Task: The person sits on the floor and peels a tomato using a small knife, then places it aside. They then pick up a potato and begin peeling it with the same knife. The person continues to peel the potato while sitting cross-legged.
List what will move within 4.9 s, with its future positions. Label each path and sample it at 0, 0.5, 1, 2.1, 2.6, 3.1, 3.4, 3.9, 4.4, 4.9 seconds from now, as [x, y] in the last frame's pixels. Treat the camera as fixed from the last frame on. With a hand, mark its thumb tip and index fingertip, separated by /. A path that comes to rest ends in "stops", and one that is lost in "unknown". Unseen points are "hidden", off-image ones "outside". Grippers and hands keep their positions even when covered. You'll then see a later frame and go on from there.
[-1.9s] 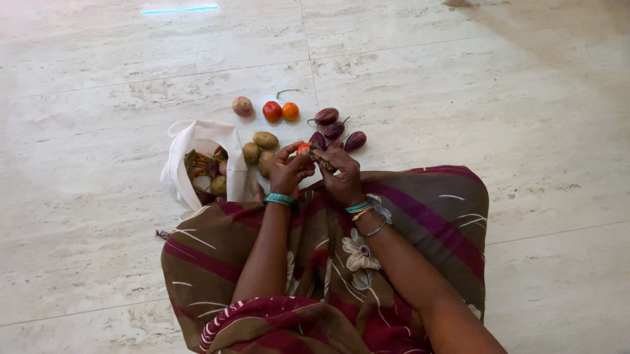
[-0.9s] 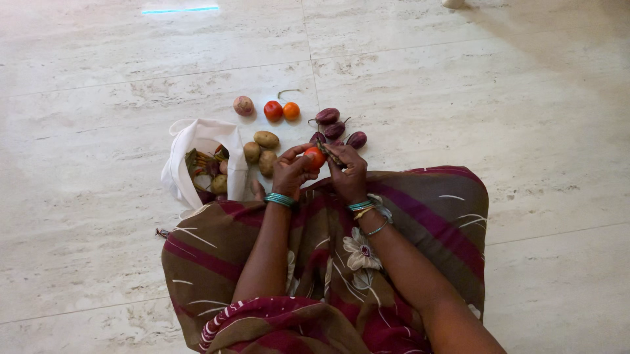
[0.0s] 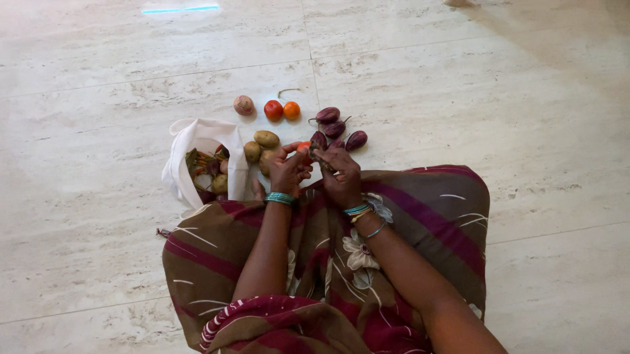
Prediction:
red tomato: [304, 149] [307, 152] [304, 151] [310, 155] [316, 161] [313, 161] [307, 153] [310, 155] stops
small dark knife: [321, 160] [324, 161] [323, 161] [330, 156] [333, 155] [330, 157] [326, 158] [328, 157] stops
left hand: [304, 148]/[303, 145] [303, 150]/[304, 139] [305, 149]/[298, 144] [309, 152]/[308, 146] [314, 156]/[314, 151] [312, 156]/[310, 151] [302, 148]/[297, 145] [307, 150]/[303, 146] [310, 154]/[308, 146] [312, 155]/[307, 148]

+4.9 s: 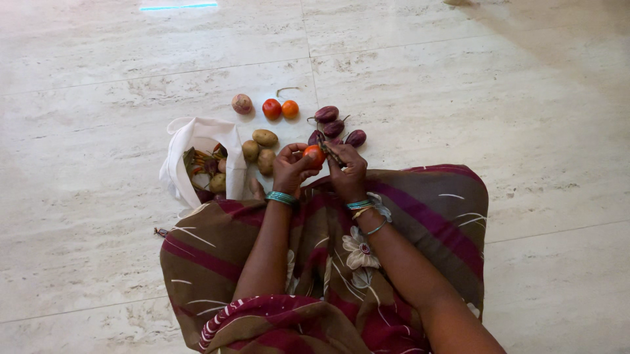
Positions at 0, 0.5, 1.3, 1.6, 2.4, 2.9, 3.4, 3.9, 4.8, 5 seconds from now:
red tomato: [314, 155] [309, 154] [282, 120] stops
small dark knife: [333, 154] [327, 154] [335, 147] [336, 147] [337, 147] stops
white cloth bag of vegetables: [204, 162] [204, 162] [204, 162] [204, 162] [204, 162] [205, 155] [181, 142] [181, 162] stops
left hand: [312, 154]/[307, 147] [309, 152]/[310, 145] [291, 125]/[273, 112] [290, 129]/[277, 116] [239, 103]/[234, 99] [225, 162]/[202, 126] [209, 128]/[151, 101] [207, 150]/[194, 140] [213, 146]/[204, 131] [213, 147]/[210, 135]
right hand: [328, 155]/[326, 143] [325, 156]/[321, 143] [334, 150]/[334, 139] [333, 150]/[334, 139] [334, 150]/[336, 139] [339, 149]/[341, 140] stops

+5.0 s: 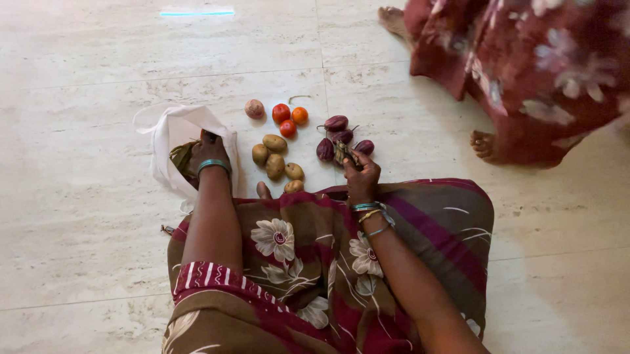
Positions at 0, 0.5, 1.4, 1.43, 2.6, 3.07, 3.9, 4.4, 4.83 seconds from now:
small dark knife: [345, 154] [348, 154] [349, 154] [349, 153] [332, 163] stops
small pale potato: hidden hidden [232, 145] [238, 145] [317, 162] stops
left hand: [223, 149]/[221, 138] [217, 140]/[207, 141] [241, 141]/[225, 142] [249, 141]/[234, 140] [321, 166]/[318, 152] [323, 164]/[318, 153] [324, 163]/[318, 154] [324, 164]/[319, 152] [320, 160]/[316, 151]
right hand: [345, 159]/[346, 151] [345, 158]/[346, 151] [346, 157]/[349, 149] [346, 157]/[348, 149] [330, 165]/[328, 154] stops

